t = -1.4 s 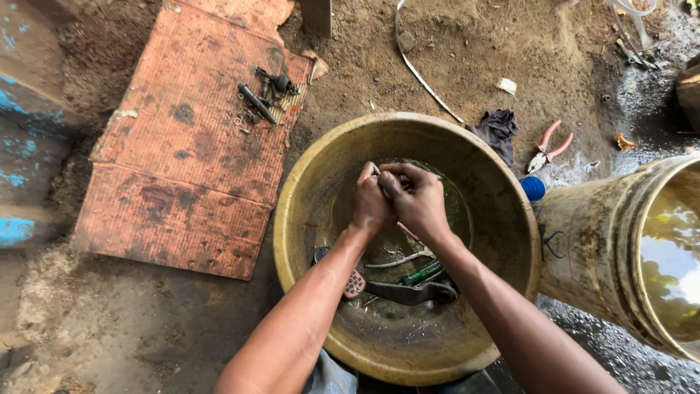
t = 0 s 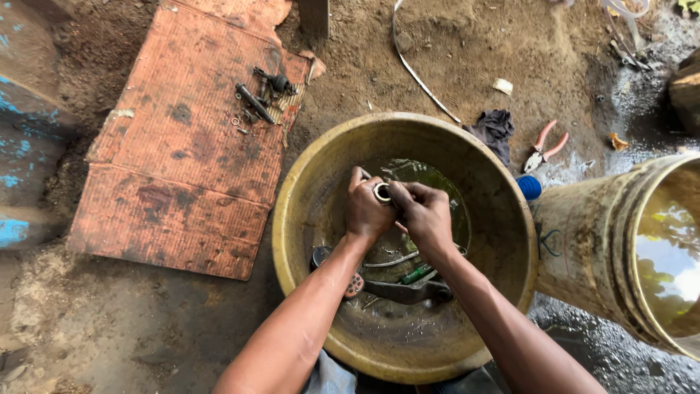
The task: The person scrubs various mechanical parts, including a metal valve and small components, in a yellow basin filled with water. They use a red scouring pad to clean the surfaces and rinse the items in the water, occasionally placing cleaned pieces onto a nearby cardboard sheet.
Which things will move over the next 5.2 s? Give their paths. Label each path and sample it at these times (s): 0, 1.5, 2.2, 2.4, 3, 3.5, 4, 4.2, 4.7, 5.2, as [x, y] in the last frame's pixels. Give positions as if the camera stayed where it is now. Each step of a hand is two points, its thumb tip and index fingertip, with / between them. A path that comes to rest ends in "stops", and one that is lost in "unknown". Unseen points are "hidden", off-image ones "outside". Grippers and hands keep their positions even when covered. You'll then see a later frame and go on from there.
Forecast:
metal valve body with a round bore: [381, 195] [391, 199] [388, 198] [389, 198] [396, 202] [398, 211] [410, 210] [411, 204] [402, 209] [399, 210]
left hand: [395, 191]/[384, 195] [400, 199]/[386, 180] [393, 187]/[394, 180] [393, 187]/[392, 187] [407, 207]/[402, 195] [413, 226]/[400, 202] [419, 214]/[412, 205] [419, 212]/[411, 201] [420, 208]/[414, 206] [414, 214]/[417, 213]
right hand: [394, 185]/[388, 186] [398, 181]/[395, 189] [391, 178]/[390, 178] [397, 179]/[397, 181] [404, 184]/[401, 186] [402, 179]/[399, 180] [434, 216]/[434, 207] [432, 208]/[427, 196] [429, 204]/[447, 208] [433, 209]/[446, 221]

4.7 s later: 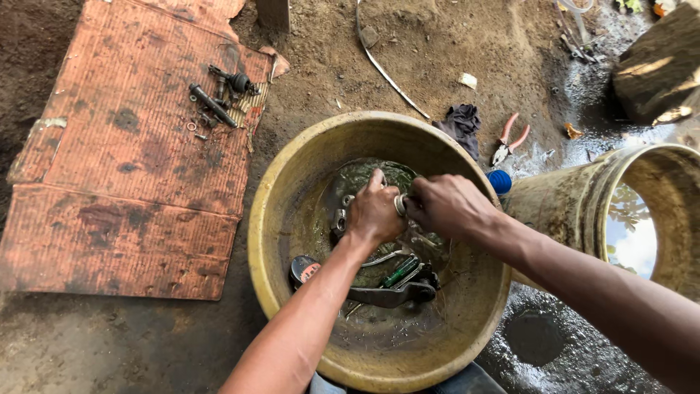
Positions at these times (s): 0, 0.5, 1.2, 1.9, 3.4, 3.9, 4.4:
metal valve body with a round bore: [381, 208] [377, 209] [380, 212] [372, 213] [350, 183] [343, 184] [364, 187]
left hand: [399, 206]/[392, 204] [392, 213]/[395, 211] [411, 216]/[395, 202] [386, 222]/[388, 213] [386, 172]/[381, 173] [379, 175]/[371, 184] [396, 194]/[391, 190]
right hand: [410, 203]/[427, 205] [413, 207]/[426, 218] [423, 200]/[422, 196] [412, 225]/[407, 216] [403, 208]/[396, 205] [404, 210]/[397, 201] [430, 221]/[418, 200]

